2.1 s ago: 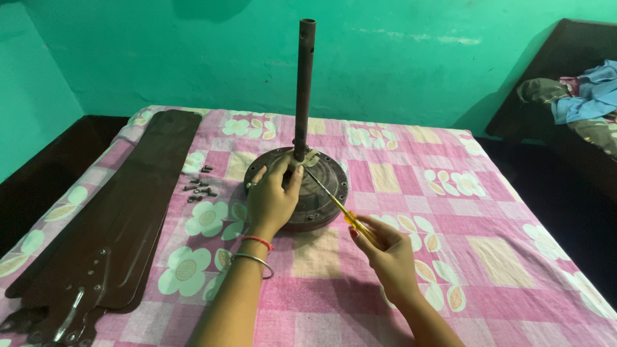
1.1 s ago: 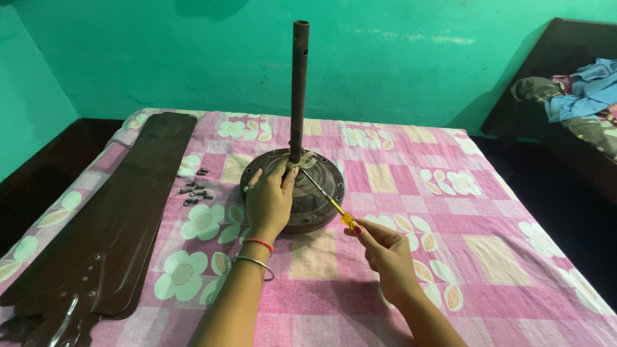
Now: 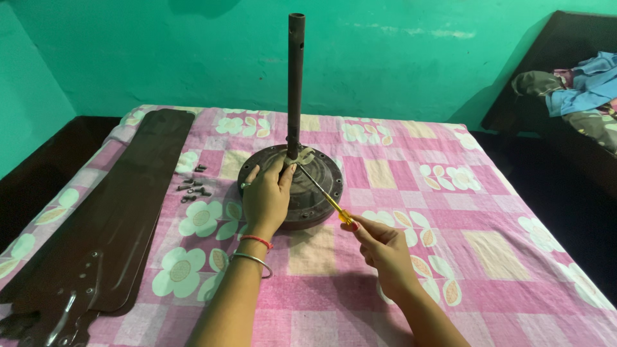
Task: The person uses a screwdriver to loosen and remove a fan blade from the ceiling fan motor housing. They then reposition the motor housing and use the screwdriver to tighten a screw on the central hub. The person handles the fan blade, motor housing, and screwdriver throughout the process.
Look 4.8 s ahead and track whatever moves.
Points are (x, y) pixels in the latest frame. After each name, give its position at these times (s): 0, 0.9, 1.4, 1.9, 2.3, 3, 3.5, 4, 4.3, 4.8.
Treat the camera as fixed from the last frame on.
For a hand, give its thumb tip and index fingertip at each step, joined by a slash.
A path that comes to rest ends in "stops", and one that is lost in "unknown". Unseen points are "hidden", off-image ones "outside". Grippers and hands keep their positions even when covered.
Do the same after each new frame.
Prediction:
right hand: (356, 227)/(348, 218) (355, 230)/(351, 215) (355, 230)/(348, 221) (358, 222)/(341, 233) (357, 226)/(345, 226) (358, 228)/(340, 231) stops

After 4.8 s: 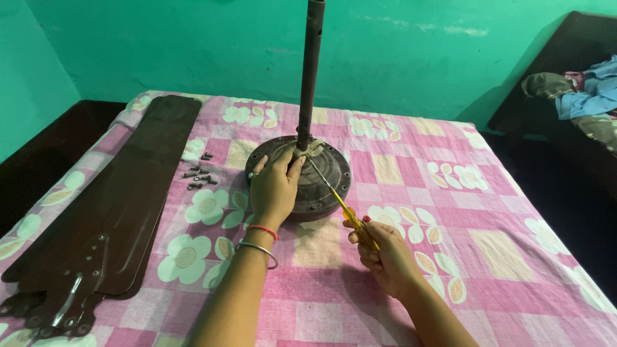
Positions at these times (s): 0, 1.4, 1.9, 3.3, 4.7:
right hand: (366, 222)/(348, 223) (368, 219)/(355, 219) (364, 221)/(354, 215) stops

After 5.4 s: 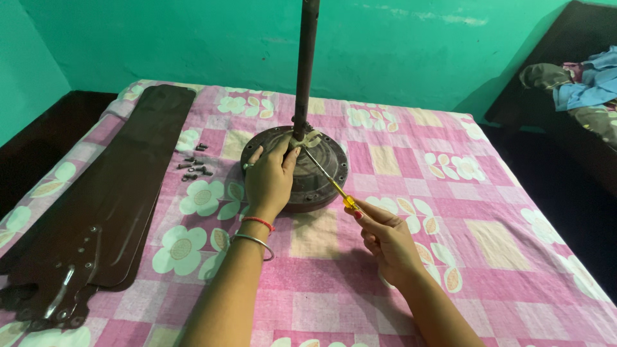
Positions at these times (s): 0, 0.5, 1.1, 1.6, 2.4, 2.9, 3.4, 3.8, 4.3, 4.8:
yellow-handled screwdriver: (349, 201) (351, 201) (356, 211) (362, 209) stops
small dark screw: hidden hidden hidden hidden (301, 153) (301, 152) (286, 145) (204, 164) (200, 173) (196, 182)
left hand: (297, 148)/(295, 134) (297, 150)/(295, 135) (295, 151)/(294, 136) (295, 151)/(293, 136) (296, 151)/(291, 140) (293, 150)/(287, 139) (284, 148)/(266, 126) (161, 161)/(152, 157) (157, 160)/(146, 157) (247, 139)/(235, 130)
right hand: (359, 215)/(350, 203) (357, 219)/(355, 201) (361, 225)/(363, 208) (395, 217)/(386, 199) (306, 158)/(309, 150) (303, 156)/(309, 150) (286, 154)/(291, 144) (208, 167)/(206, 163) (197, 181)/(192, 172) (257, 176)/(256, 160)

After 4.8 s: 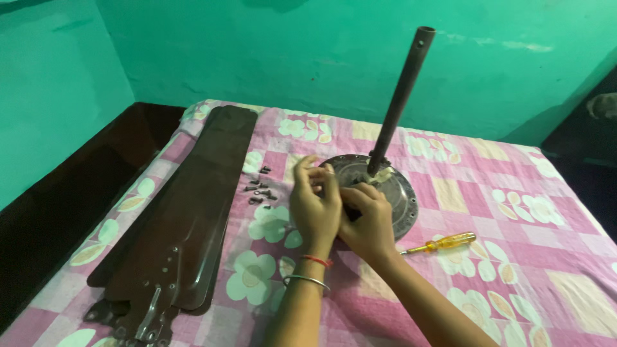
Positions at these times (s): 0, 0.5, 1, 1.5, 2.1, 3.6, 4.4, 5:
beige plastic clamp: (379, 176) (379, 176) (383, 182) (359, 185) (280, 180) hidden (276, 181) (276, 181)
left hand: (331, 169)/(317, 158) (371, 189)/(363, 171) (374, 190)/(370, 179) (344, 179)/(347, 162) (274, 173)/(268, 166) (290, 169)/(278, 156) (314, 181)/(314, 170) (331, 181)/(322, 167)
right hand: (337, 207)/(338, 191) (390, 183)/(403, 157) (397, 186)/(400, 173) (368, 199)/(377, 192) (292, 182)/(298, 175) (316, 199)/(311, 186) (377, 198)/(398, 181) (390, 198)/(388, 169)

